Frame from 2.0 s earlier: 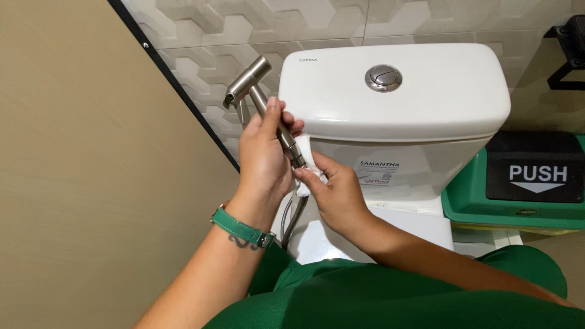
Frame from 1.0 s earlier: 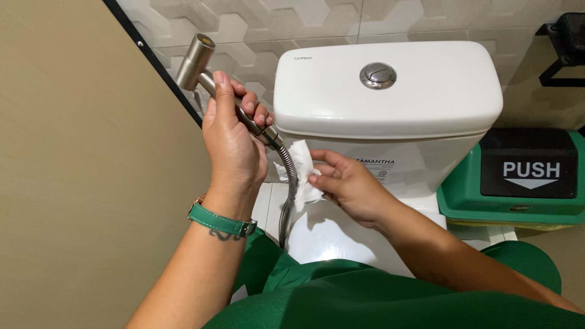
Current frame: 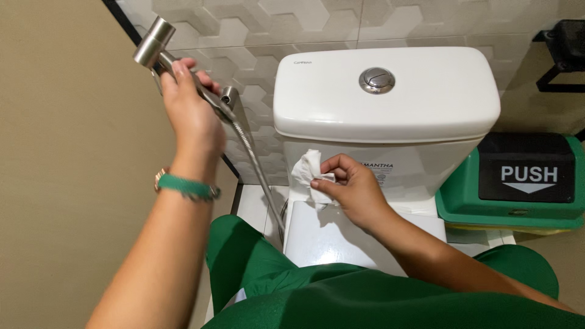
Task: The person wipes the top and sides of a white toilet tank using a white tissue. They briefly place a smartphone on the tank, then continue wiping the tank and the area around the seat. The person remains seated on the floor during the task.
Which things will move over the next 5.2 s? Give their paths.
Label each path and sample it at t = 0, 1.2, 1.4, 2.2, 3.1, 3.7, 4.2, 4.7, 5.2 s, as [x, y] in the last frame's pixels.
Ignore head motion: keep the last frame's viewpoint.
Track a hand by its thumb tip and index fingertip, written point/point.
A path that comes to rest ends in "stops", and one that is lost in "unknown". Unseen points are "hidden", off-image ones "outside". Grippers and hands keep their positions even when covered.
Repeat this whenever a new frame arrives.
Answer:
steel bidet sprayer: [174, 68] [203, 76] [205, 75] [211, 69] stops
white tissue: [310, 174] [370, 156] [400, 112] [438, 88] [443, 88] [466, 111] [467, 112] [460, 106] [464, 107]
black smartphone: [571, 37] [571, 37] [571, 37] [571, 37] [571, 37] outside outside outside outside
left hand: [176, 65]/[192, 64] [210, 73]/[206, 71] [215, 77]/[215, 82] [428, 91]/[432, 72] [436, 99]/[451, 72] [440, 111]/[448, 99] [441, 111]/[447, 100] [438, 108]/[431, 104] [440, 109]/[433, 105]
right hand: [316, 184]/[319, 176] [379, 162]/[380, 151] [413, 117]/[421, 104] [449, 103]/[445, 92] [447, 99]/[453, 88] outside [564, 61]/outside outside outside

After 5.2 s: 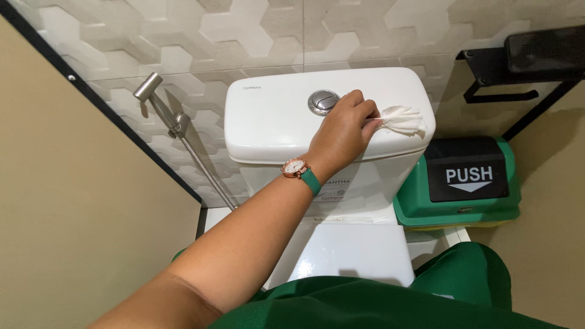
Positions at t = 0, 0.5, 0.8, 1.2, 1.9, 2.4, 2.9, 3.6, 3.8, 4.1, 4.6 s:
white tissue: [400, 120] [401, 119] [400, 119] [400, 117] [482, 50] [544, 45] [517, 46] [475, 54] [551, 46] [474, 53] [470, 56]
black smartphone: [553, 50] [421, 71] [400, 75] [389, 79] stops
left hand: [381, 123]/[374, 120] [381, 122]/[375, 118] [381, 122]/[373, 118] [381, 121]/[374, 119] [378, 119]/[372, 107] [384, 122]/[377, 115] [420, 125]/[416, 89] [424, 123]/[409, 78] [423, 124]/[406, 79] [425, 120]/[406, 75] [423, 123]/[408, 75]
right hand: [529, 59]/[547, 63] [470, 57]/[462, 69] [440, 62]/[440, 69] [424, 68]/[440, 61] [487, 57]/[493, 50] [509, 62]/[513, 57] [530, 55]/[526, 57] [496, 73]/[491, 65] [551, 60]/[552, 54] [487, 75]/[484, 71] [489, 74]/[485, 68]

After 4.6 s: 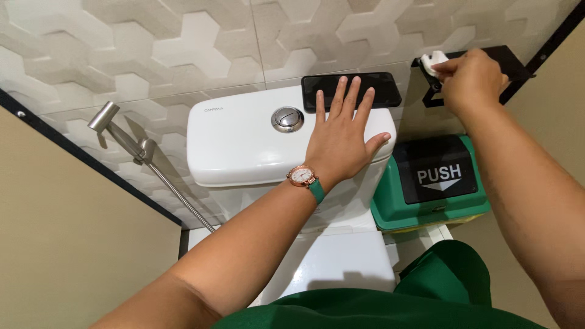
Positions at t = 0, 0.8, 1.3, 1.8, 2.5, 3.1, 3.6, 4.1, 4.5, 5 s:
white tissue: [434, 62] [508, 48] [497, 47] [494, 47] [510, 50] [491, 60] [505, 63] [503, 62] [471, 68] [552, 92]
right hand: [453, 79]/[449, 73] [516, 67]/[512, 61] [497, 64]/[498, 57] [507, 58]/[505, 57] [495, 64]/[499, 62] [490, 74]/[491, 68] [502, 72]/[499, 69] [497, 76]/[496, 74] [483, 78]/[482, 72] [537, 92]/[537, 91]

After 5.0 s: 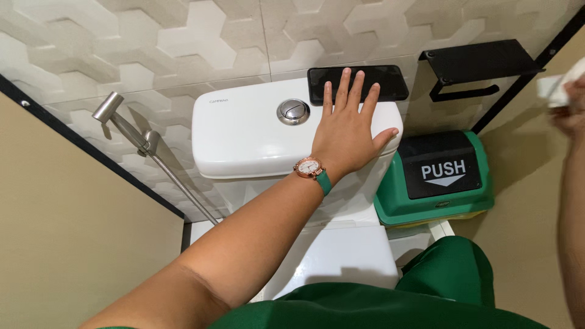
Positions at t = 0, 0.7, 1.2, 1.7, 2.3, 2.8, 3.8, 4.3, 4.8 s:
white tissue: [561, 86] [486, 83] [471, 101] [455, 97] [453, 95] [454, 93] [478, 104] [439, 108] [509, 34]
right hand: [546, 86]/[547, 85] [503, 82]/[498, 81] [481, 96]/[485, 89] [454, 112]/[455, 102] [467, 107]/[465, 99] [466, 106]/[466, 102] [485, 111]/[476, 109] [452, 113]/[444, 108] [515, 52]/[521, 39]

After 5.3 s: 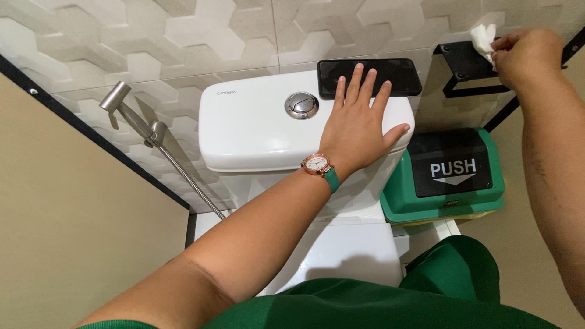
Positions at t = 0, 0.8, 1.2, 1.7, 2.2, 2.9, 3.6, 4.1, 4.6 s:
white tissue: [484, 40] [446, 50] [446, 62] [455, 57] [455, 56] [381, 112] [376, 117] stops
black smartphone: [369, 79] [369, 79] [369, 79] [369, 79] [369, 79] [369, 79] [408, 66] [510, 41] [495, 45]
left hand: [406, 127]/[386, 82] [407, 125]/[386, 81] [407, 126]/[387, 81] [406, 127]/[386, 82] [406, 127]/[387, 82] [372, 110]/[375, 90] [365, 113]/[363, 110] stops
right hand: [492, 56]/[493, 50] [461, 58]/[461, 47] [464, 66]/[461, 59] [476, 61]/[475, 56] [473, 63]/[473, 55] [389, 90]/[381, 86] [443, 59]/[451, 67] [548, 37]/[538, 45] [532, 31]/[540, 43]

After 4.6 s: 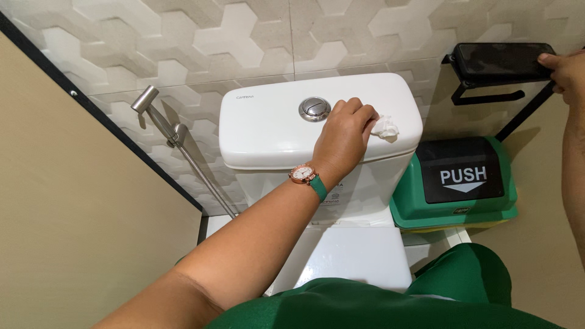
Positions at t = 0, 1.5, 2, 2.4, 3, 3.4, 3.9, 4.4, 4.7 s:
white tissue: [386, 128] [347, 115] [332, 137] [341, 140] [348, 136] [393, 81] [363, 110] [345, 124] [355, 100]
left hand: [373, 123]/[373, 119] [268, 119]/[263, 114] [328, 116]/[330, 117] [338, 123]/[330, 126] [342, 127]/[339, 125] [309, 104]/[304, 101] [282, 114]/[274, 109] [285, 119]/[278, 118] [287, 122]/[280, 122]
right hand: [541, 49]/[548, 61] [350, 128]/[356, 119] [343, 127]/[344, 128] [356, 123]/[353, 125] [360, 120]/[358, 116] [403, 82]/[404, 67] [361, 135]/[360, 113] [342, 144]/[338, 122] [353, 112]/[355, 90]

